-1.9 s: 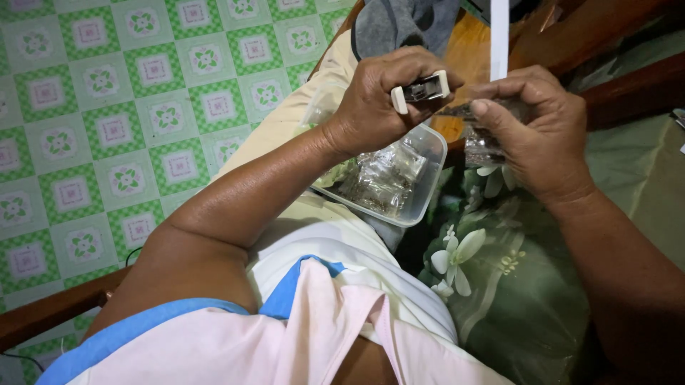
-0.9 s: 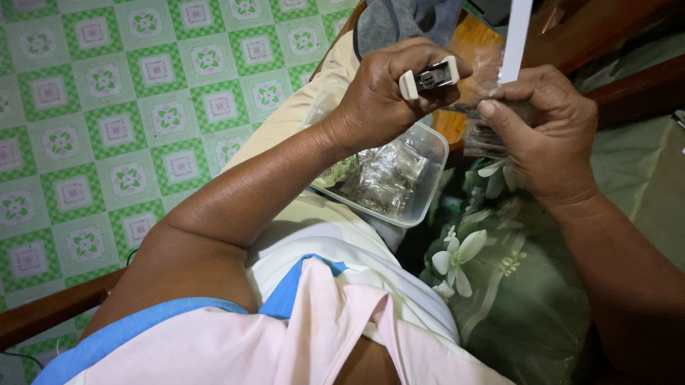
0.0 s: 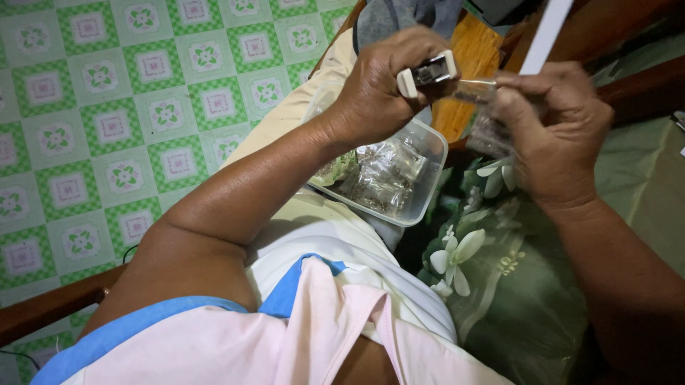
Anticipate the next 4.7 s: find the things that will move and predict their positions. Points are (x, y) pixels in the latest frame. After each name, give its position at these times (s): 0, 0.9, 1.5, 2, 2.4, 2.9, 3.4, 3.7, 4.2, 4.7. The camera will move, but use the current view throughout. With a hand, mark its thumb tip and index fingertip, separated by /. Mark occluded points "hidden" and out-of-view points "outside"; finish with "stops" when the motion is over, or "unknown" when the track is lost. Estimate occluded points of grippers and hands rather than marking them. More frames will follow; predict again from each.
small white stapler: (427, 74) (430, 82) (431, 84) (412, 56) (439, 72) (441, 66) (438, 67) (437, 68) (420, 64) (433, 89)
white strip with stapled spice packets: (516, 86) (497, 96) (498, 94) (492, 86) (471, 98) (474, 98) (474, 97) (476, 97) (476, 96) (468, 102)
small clear spice packet: (475, 92) (460, 115) (461, 114) (457, 96) (467, 109) (472, 107) (471, 106) (473, 107) (475, 109) hidden
left hand: (458, 85)/(454, 72) (462, 105)/(437, 97) (464, 98)/(433, 91) (451, 78)/(434, 76) (468, 93)/(438, 86) (470, 92)/(450, 88) (470, 88)/(448, 89) (473, 90)/(441, 92) (441, 92)/(435, 56) (449, 131)/(426, 80)
right hand: (503, 89)/(504, 79) (477, 104)/(482, 99) (484, 98)/(487, 98) (493, 100)/(486, 82) (490, 105)/(490, 66) (510, 95)/(500, 56) (474, 111)/(478, 98) (479, 107)/(480, 97) (481, 107)/(486, 98) (477, 112)/(480, 102)

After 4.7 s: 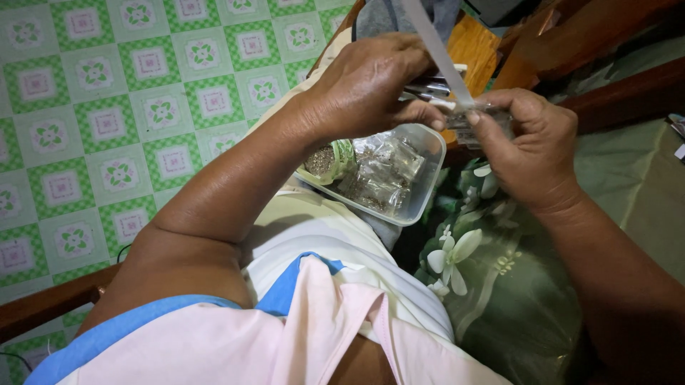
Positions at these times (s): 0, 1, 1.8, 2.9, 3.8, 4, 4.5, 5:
small white stapler: (433, 89) (444, 99) (441, 113) (413, 58) (409, 163) (411, 166) (408, 158) (404, 150)
white strip with stapled spice packets: (468, 103) (458, 107) (456, 114) (493, 93) (507, 84) (508, 85) (505, 87) (503, 90)
left hand: (449, 131)/(426, 80) (453, 130)/(436, 96) (457, 134)/(435, 112) (427, 80)/(399, 67) (390, 165)/(390, 160) (392, 161)/(391, 164) (391, 170)/(390, 174) (380, 151)/(397, 154)
right hand: (476, 112)/(480, 103) (467, 119)/(473, 112) (462, 127)/(470, 104) (487, 100)/(505, 88) (505, 83)/(512, 78) (502, 82)/(505, 86) (506, 92)/(484, 96) (499, 87)/(511, 76)

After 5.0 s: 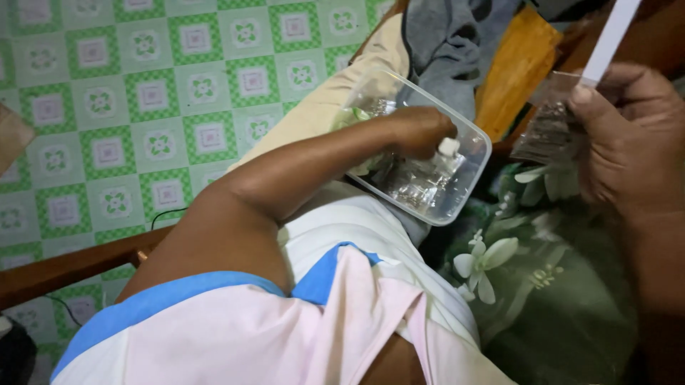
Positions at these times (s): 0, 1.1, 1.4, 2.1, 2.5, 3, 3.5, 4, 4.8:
small white stapler: (448, 145) (499, 63) (497, 39) (493, 65) (495, 61) (492, 121) (492, 103) (500, 70) (494, 58)
white strip with stapled spice packets: (578, 88) (528, 107) (554, 94) (568, 97) (564, 99) (553, 101) (548, 95) (529, 109) (520, 108)
small clear spice packet: hidden (491, 132) (514, 126) (524, 110) (523, 113) (528, 132) (525, 139) (511, 119) (518, 120)
left hand: (423, 144)/(441, 149) (517, 110)/(513, 97) (535, 64)/(512, 73) (514, 96)/(491, 83) (528, 86)/(513, 83) (526, 138)/(547, 119) (534, 105)/(541, 99) (521, 97)/(500, 82) (520, 103)/(493, 55)
right hand: (574, 85)/(590, 73) (503, 145)/(511, 123) (523, 115)/(531, 104) (578, 97)/(549, 93) (553, 101)/(554, 104) (546, 115)/(548, 115) (549, 118)/(534, 102) (545, 121)/(555, 98) (546, 124)/(560, 95)

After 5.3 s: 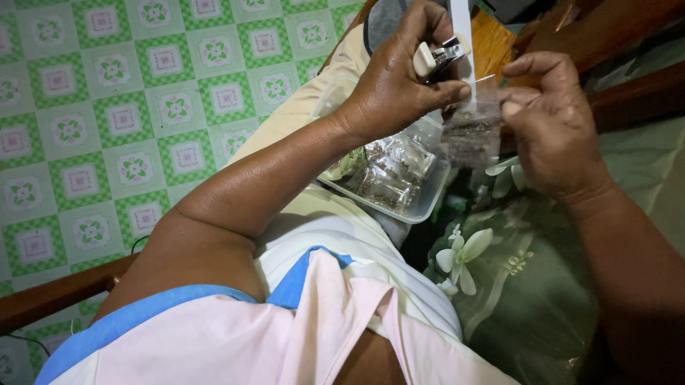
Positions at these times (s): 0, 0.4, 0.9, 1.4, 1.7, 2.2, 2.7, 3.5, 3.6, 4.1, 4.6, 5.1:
small white stapler: (440, 56) (449, 71) (444, 70) (448, 68) (449, 69) (432, 52) (428, 78) (451, 104) (451, 106) (451, 111) (450, 116) (438, 90)
white strip with stapled spice packets: (469, 101) (467, 106) (474, 105) (474, 105) (474, 105) (481, 102) (477, 105) (460, 111) (460, 111) (457, 114) (460, 118) (471, 96)
small clear spice packet: (470, 111) (462, 125) (472, 121) (473, 121) (473, 120) (478, 114) hidden hidden hidden hidden hidden hidden
left hand: (464, 91)/(441, 48) (464, 104)/(451, 51) (462, 105)/(448, 58) (460, 103)/(449, 56) (461, 106)/(448, 58) (444, 88)/(452, 51) (445, 119)/(442, 66) (454, 139)/(443, 91) (455, 137)/(443, 94) (461, 133)/(443, 103) (462, 139)/(440, 109) (450, 136)/(448, 76)
right hand: (505, 112)/(513, 74) (473, 121)/(468, 108) (476, 114)/(480, 108) (473, 121)/(479, 108) (473, 121)/(480, 111) (480, 112)/(490, 106) (482, 113)/(509, 74) (481, 119)/(497, 93) (483, 126)/(495, 95) (449, 138)/(467, 94) (459, 134)/(467, 113) (475, 113)/(492, 74)

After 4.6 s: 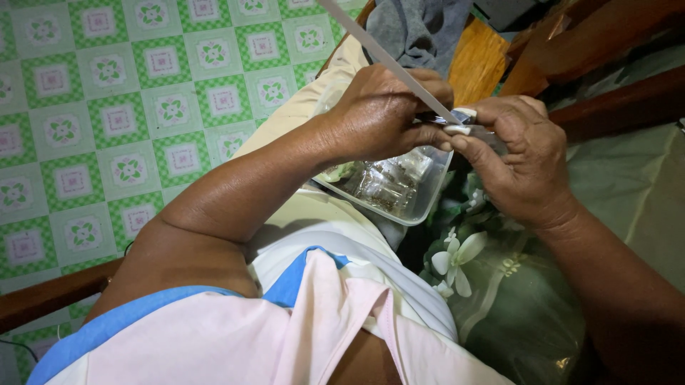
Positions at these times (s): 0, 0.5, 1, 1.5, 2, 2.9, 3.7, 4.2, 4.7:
small white stapler: (448, 120) (437, 95) (418, 85) (422, 136) (413, 166) (427, 114) (420, 50) (436, 60) (445, 79)
white strip with stapled spice packets: (458, 122) (469, 101) (492, 95) (502, 90) (498, 93) (515, 88) (498, 92) stops
small clear spice packet: hidden hidden hidden hidden hidden hidden (472, 87) (474, 95) (472, 104)
left hand: (460, 142)/(439, 113) (449, 139)/(446, 81) (429, 121)/(403, 89) (414, 155)/(419, 137) (386, 172)/(393, 168) (419, 133)/(432, 125) (445, 74)/(446, 68) (460, 106)/(461, 76) (468, 111)/(462, 87)
right hand: (457, 137)/(465, 118) (473, 118)/(489, 79) (488, 104)/(500, 88) (497, 95)/(509, 83) (494, 97)/(507, 88) (519, 82)/(556, 36) (478, 115)/(490, 92) (486, 103)/(493, 97) (486, 102)/(493, 98)

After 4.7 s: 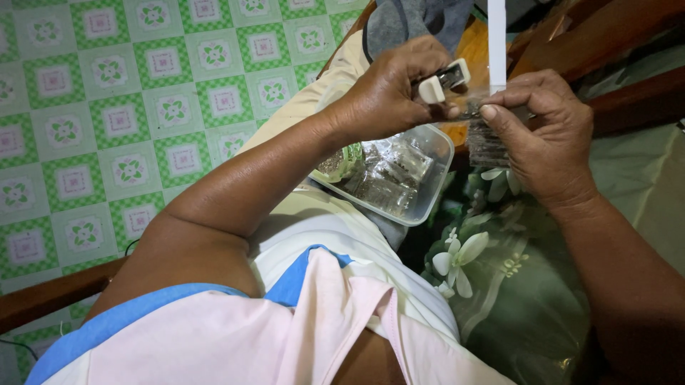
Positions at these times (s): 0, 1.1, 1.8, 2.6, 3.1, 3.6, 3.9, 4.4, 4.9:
small white stapler: (442, 82) (444, 56) (443, 54) (452, 69) (456, 73) (443, 43) (436, 73) (445, 91) (454, 98)
white strip with stapled spice packets: (496, 96) (480, 91) (472, 87) (476, 99) (477, 100) (486, 94) (488, 94) (473, 103) (463, 108)
small clear spice packet: (469, 107) (472, 100) (474, 95) (477, 99) (477, 106) (484, 101) (486, 104) hidden hidden
left hand: (464, 113)/(459, 90) (469, 89)/(457, 82) (468, 80)/(452, 79) (471, 93)/(464, 86) (467, 101)/(451, 90) (461, 74)/(443, 56) (446, 116)/(455, 54) (446, 130)/(437, 82) (452, 120)/(448, 91)
right hand: (483, 105)/(490, 101) (493, 106)/(520, 69) (503, 107)/(513, 63) (482, 112)/(486, 103) (483, 114)/(493, 113) (494, 105)/(499, 100) (498, 105)/(505, 101) (482, 115)/(489, 113) (481, 119)/(481, 118)

